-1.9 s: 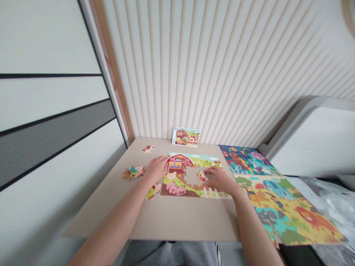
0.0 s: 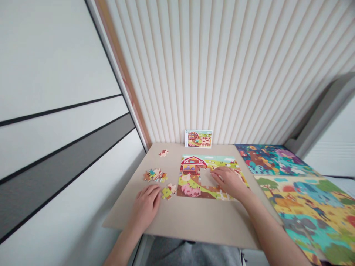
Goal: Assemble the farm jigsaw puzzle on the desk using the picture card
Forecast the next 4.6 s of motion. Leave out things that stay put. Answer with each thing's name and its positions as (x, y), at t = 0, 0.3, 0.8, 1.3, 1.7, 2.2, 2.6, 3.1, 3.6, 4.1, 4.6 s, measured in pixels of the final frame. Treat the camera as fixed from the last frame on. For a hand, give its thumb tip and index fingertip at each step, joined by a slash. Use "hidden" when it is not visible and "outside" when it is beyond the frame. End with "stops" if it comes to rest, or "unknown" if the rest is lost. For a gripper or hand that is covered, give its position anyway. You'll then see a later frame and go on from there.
barn door and farmer head puzzle piece: (157, 174) (157, 174) (161, 174) (171, 172) (206, 172) (202, 173) stops
green grass puzzle piece: (169, 191) (169, 191) (169, 191) (169, 191) (169, 191) hidden hidden hidden hidden (168, 190) (168, 184)
left hand: (159, 194)/(162, 188) (159, 181)/(161, 172) (164, 178)/(166, 173) (172, 171)/(170, 174) (204, 176)/(204, 176) (201, 182)/(205, 177) (202, 181)/(205, 171) (202, 180)/(205, 172) (194, 176)/(197, 173) (170, 188)/(171, 181) (168, 189)/(170, 181)
right hand: (213, 174)/(212, 176) (212, 176)/(211, 179) (211, 177)/(210, 181) (211, 177)/(209, 179) (209, 177)/(204, 176) (214, 178)/(205, 171) (210, 176)/(205, 170) (209, 176)/(205, 173) (215, 174)/(211, 172) (214, 174)/(210, 173) (226, 166)/(222, 164)

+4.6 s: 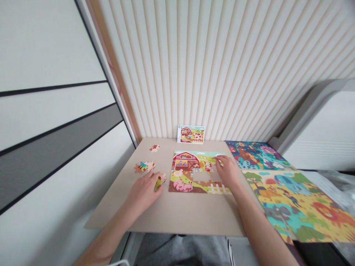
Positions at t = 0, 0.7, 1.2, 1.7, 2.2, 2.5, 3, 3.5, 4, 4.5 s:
green grass puzzle piece: (160, 180) (205, 170) (204, 172) (214, 168) (221, 164) (218, 168) (218, 170) (219, 169) (219, 170) (214, 172)
left hand: (160, 185)/(162, 176) (191, 168)/(193, 165) (193, 174)/(198, 168) stops
right hand: (218, 161)/(214, 159) (217, 163)/(213, 163) (204, 177)/(203, 169) (211, 172)/(210, 162) (218, 165)/(222, 158) (214, 172)/(213, 161) (223, 175)/(213, 163) (225, 170)/(215, 164) (218, 172)/(213, 168) (213, 170)/(211, 165)

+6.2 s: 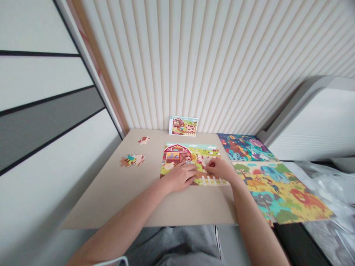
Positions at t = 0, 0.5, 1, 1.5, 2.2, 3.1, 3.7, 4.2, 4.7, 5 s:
cream and brown cow body puzzle piece: (140, 159) (140, 159) (140, 159) (140, 159) (140, 159) (139, 162) (163, 157) (161, 160) (164, 170) (168, 172)
teal and orange farmer body puzzle piece: (128, 160) (128, 160) (128, 160) (128, 160) (128, 160) (147, 159) (158, 158) (155, 158) (160, 161) (162, 164)
left hand: (195, 178)/(201, 174) (196, 178)/(202, 175) (195, 178)/(201, 173) (197, 177)/(202, 171) (197, 177)/(201, 168) (143, 163)/(144, 158) (164, 159)/(168, 151) (162, 154)/(161, 151) (167, 161)/(168, 160) (172, 164)/(172, 163)
right hand: (206, 168)/(209, 171) (205, 168)/(206, 168) (205, 168)/(203, 170) (205, 169)/(203, 168) (204, 166)/(203, 169) (203, 160)/(204, 166) (202, 160)/(201, 163) (200, 161)/(198, 166) stops

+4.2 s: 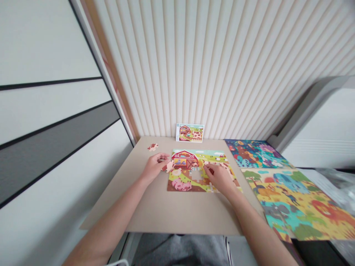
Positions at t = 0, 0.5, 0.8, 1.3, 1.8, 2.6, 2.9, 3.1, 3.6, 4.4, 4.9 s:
cream and brown cow body puzzle piece: (169, 166) (172, 176) (175, 178) (181, 175) (189, 175) (216, 167) (215, 167) (214, 168) (214, 168) (220, 161) (218, 173)
teal and orange farmer body puzzle piece: (163, 164) (168, 167) (170, 170) (166, 169) (163, 168) stops
left hand: (170, 160)/(169, 157) (175, 167)/(175, 166) (179, 170)/(180, 169) (181, 168)/(182, 167) (185, 175)/(186, 173) (183, 176)/(186, 178) (184, 177)/(186, 180) stops
right hand: (207, 167)/(205, 172) (207, 166)/(205, 170) (205, 167)/(204, 171) (188, 181)/(190, 188) (196, 170)/(195, 176) (221, 161)/(218, 163) (220, 161)/(218, 166) (218, 161)/(218, 166) (216, 163)/(219, 165) (224, 158)/(224, 157) (220, 169)/(218, 168)

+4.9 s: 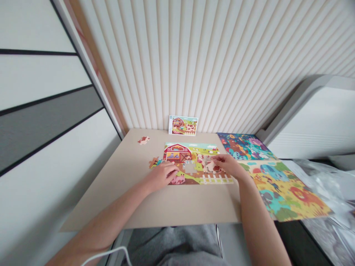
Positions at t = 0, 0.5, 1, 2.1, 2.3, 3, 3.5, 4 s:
cream and brown cow body puzzle piece: (211, 166) (211, 166) (209, 158) (204, 159) (206, 158) (216, 151) (210, 164) (208, 167)
teal and orange farmer body puzzle piece: (155, 163) (155, 163) (155, 163) (159, 165) (160, 163) (160, 162) (158, 162) (161, 168)
left hand: (177, 172)/(179, 174) (177, 172)/(179, 174) (175, 168)/(177, 169) (158, 160)/(155, 156) (160, 161)/(159, 158) (160, 160)/(161, 158) (161, 161)/(163, 160) (167, 169)/(170, 162)
right hand: (213, 162)/(211, 161) (212, 164)/(211, 162) (214, 156)/(211, 151) (206, 160)/(205, 154) (207, 159)/(207, 153) (220, 150)/(221, 148) (214, 165)/(213, 161) (214, 167)/(212, 167)

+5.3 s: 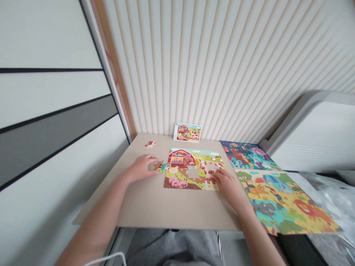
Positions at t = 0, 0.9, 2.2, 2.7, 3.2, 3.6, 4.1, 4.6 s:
teal and orange farmer body puzzle piece: (160, 167) (163, 169) (192, 171) stops
left hand: (158, 172)/(159, 161) (165, 174)/(169, 168) (187, 186)/(195, 180) (187, 184)/(192, 180) (187, 185)/(192, 178) (187, 183)/(192, 180) (186, 183)/(191, 180) (186, 183)/(192, 176)
right hand: (216, 177)/(211, 178) (216, 178)/(212, 178) (213, 180)/(207, 178) (202, 186)/(198, 177) stops

